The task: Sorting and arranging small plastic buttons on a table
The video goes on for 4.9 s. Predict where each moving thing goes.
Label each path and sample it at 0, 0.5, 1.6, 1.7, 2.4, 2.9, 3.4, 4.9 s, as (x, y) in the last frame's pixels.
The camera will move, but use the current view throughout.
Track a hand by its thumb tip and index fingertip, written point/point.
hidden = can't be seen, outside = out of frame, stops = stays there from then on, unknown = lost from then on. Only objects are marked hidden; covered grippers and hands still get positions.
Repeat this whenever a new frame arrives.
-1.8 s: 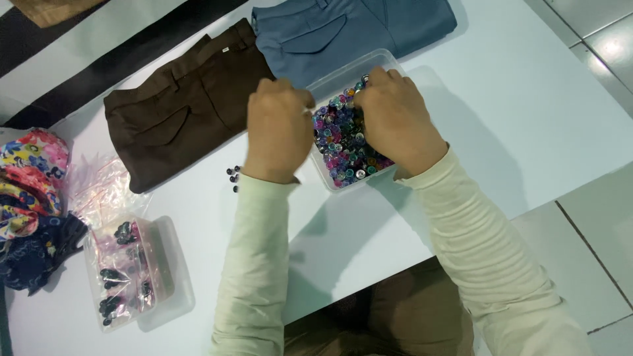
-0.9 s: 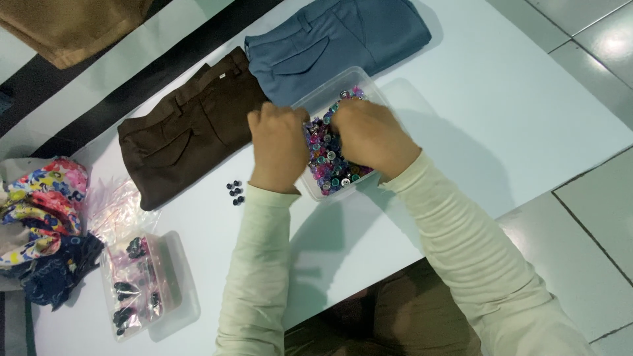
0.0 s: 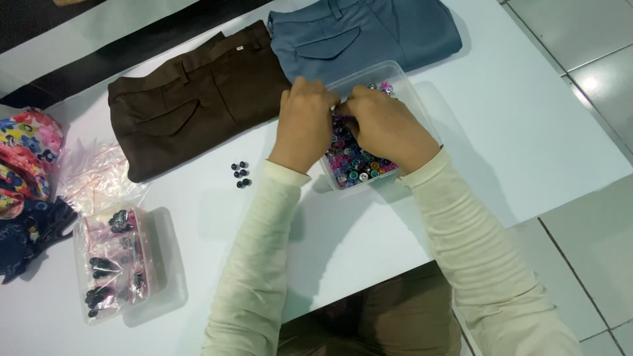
left hand: (324, 112)/(336, 107) (318, 130)/(327, 125) (323, 106)/(339, 88) (322, 103)/(337, 88) (316, 122)/(333, 124) (324, 123)/(344, 98) (361, 142)/(365, 145) (349, 131)/(354, 135)
right hand: (357, 123)/(352, 123) (373, 113)/(367, 117) (372, 102)/(348, 80) (367, 112)/(350, 110) (380, 103)/(349, 100) (376, 117)/(347, 102) (404, 114)/(405, 107) (395, 122)/(392, 136)

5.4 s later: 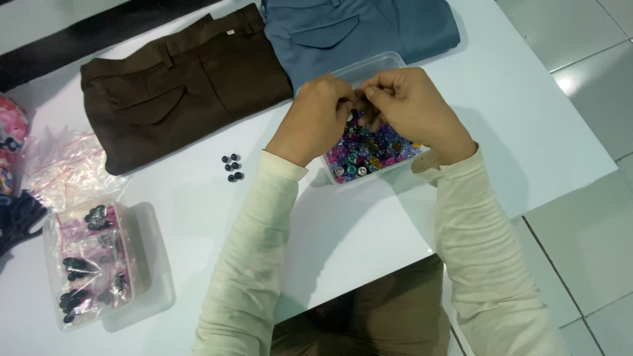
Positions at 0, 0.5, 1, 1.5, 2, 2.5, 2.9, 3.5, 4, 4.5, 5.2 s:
left hand: (346, 102)/(353, 105) (337, 101)/(346, 100) (331, 99)/(339, 92) (331, 82)/(334, 71) (220, 202)/(215, 202) (231, 193)/(224, 195) (227, 199)/(224, 198) (221, 195)/(213, 173) (216, 191)/(202, 167) (201, 200)/(190, 189) (105, 165)/(84, 153)
right hand: (370, 89)/(357, 97) (354, 107)/(351, 96) (350, 137)/(350, 127) (363, 94)/(357, 89) (248, 188)/(237, 186) (236, 191)/(229, 186) (236, 194)/(230, 189) (244, 183)/(228, 170) (241, 180)/(224, 149) (243, 182)/(246, 153) (252, 178)/(250, 152)

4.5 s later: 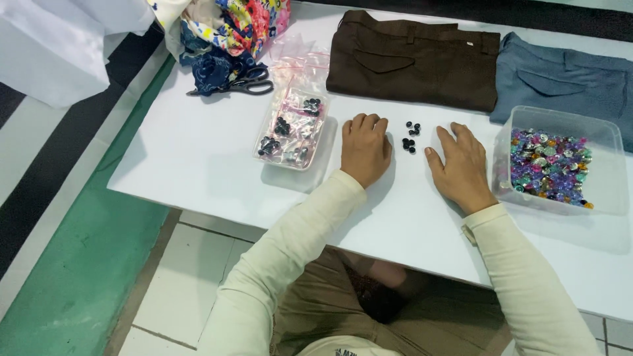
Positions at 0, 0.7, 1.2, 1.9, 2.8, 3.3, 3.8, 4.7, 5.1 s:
small clear zip bag: hidden hidden (309, 58) (439, 128) (436, 135) (434, 113) (455, 128) (441, 121) (444, 129)
left hand: (383, 140)/(385, 127) (319, 80)/(313, 65) (305, 69)/(302, 62) (444, 135)/(443, 127) (439, 140)/(436, 140) (436, 143)/(434, 145) (445, 132)/(458, 127) (446, 140)/(450, 138) (448, 137)/(451, 136)
right hand: (429, 146)/(439, 129) (434, 148)/(441, 131) (437, 150)/(442, 133) (451, 137)/(457, 126) (450, 132)/(461, 124) (447, 133)/(446, 136) (457, 130)/(456, 134) (454, 129)/(451, 120) (446, 132)/(449, 117)

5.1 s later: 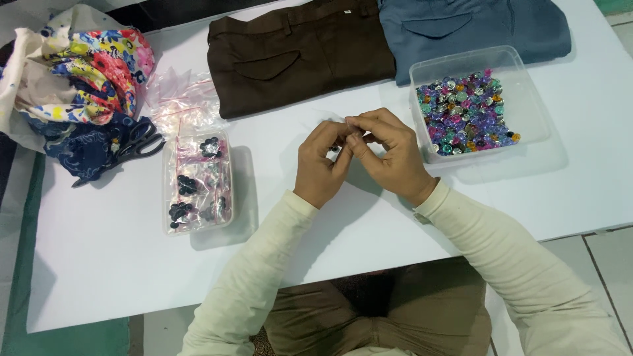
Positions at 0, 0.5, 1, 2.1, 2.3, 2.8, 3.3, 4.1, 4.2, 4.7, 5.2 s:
small clear zip bag: (346, 131) (340, 121) (344, 128) (343, 129) (349, 129) (345, 138) (322, 128) (296, 117) (297, 116) (305, 121) (276, 109)
small black button: (335, 151) (335, 151) (335, 151) (335, 151) (335, 151) hidden hidden (329, 143) (332, 142) (320, 108) hidden
left hand: (355, 136)/(357, 135) (351, 133)/(353, 138) (349, 134)/(350, 142) (343, 142)/(341, 153) (341, 145)/(341, 120) (355, 147)/(352, 112) (336, 129)/(325, 103) (311, 119)/(294, 94) (311, 119)/(295, 94) (321, 124)/(304, 96) (292, 113)/(268, 92)
right hand: (350, 134)/(346, 118) (353, 141)/(348, 113) (353, 141)/(345, 123) (363, 144)/(354, 136) (354, 141)/(350, 144) (350, 140)/(354, 154) (358, 134)/(347, 116) (335, 147)/(332, 143) (336, 145)/(334, 143) (322, 112)/(319, 107) (318, 135)/(317, 124)

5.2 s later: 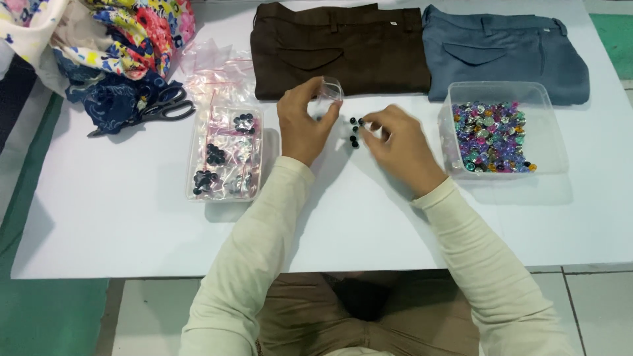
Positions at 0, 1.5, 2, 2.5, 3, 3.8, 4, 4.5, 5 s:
small clear zip bag: (325, 98) (361, 121) (327, 97) (337, 105) (347, 114) (362, 123) (357, 113) (336, 103) (355, 115)
small black button: (353, 121) (353, 121) (353, 121) (353, 121) (353, 121) (354, 118) (354, 118) (355, 116) (379, 93)
left hand: (339, 105)/(323, 80) (378, 129)/(370, 100) (343, 100)/(327, 80) (354, 107)/(339, 87) (361, 115)/(350, 91) (375, 132)/(369, 106) (373, 118)/(362, 94) (350, 107)/(340, 85) (367, 121)/(359, 94)
right hand: (363, 131)/(363, 120) (384, 105)/(385, 100) (368, 130)/(366, 119) (364, 132)/(357, 124) (384, 108)/(382, 105) (381, 104)/(378, 93) (396, 95)/(389, 87) (363, 122)/(356, 119) (380, 96)/(378, 88)

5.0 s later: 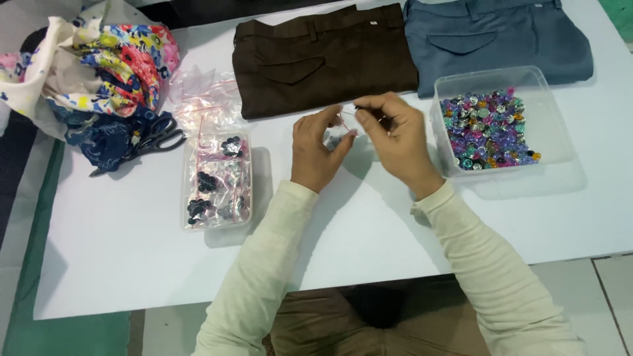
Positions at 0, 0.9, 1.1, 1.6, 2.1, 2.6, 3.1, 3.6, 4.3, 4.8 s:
small clear zip bag: (339, 130) (342, 137) (347, 138) (357, 143) (360, 150) (361, 157) (355, 150) (352, 141) (354, 140) (365, 160)
left hand: (353, 133)/(339, 108) (357, 141)/(346, 114) (359, 142)/(349, 115) (362, 137)/(371, 127) (352, 138)/(361, 126) (348, 140)/(349, 136) (338, 128)/(338, 131) (331, 135)/(329, 138) (332, 141)/(331, 140) (350, 155)/(350, 152)
right hand: (358, 111)/(354, 103) (355, 120)/(356, 114) (363, 111)/(358, 110) (366, 138)/(363, 130) (368, 136)/(366, 129) (360, 130)/(353, 120) (354, 144)/(352, 122) (370, 126)/(369, 114) (357, 153)/(357, 126) (360, 143)/(351, 139)

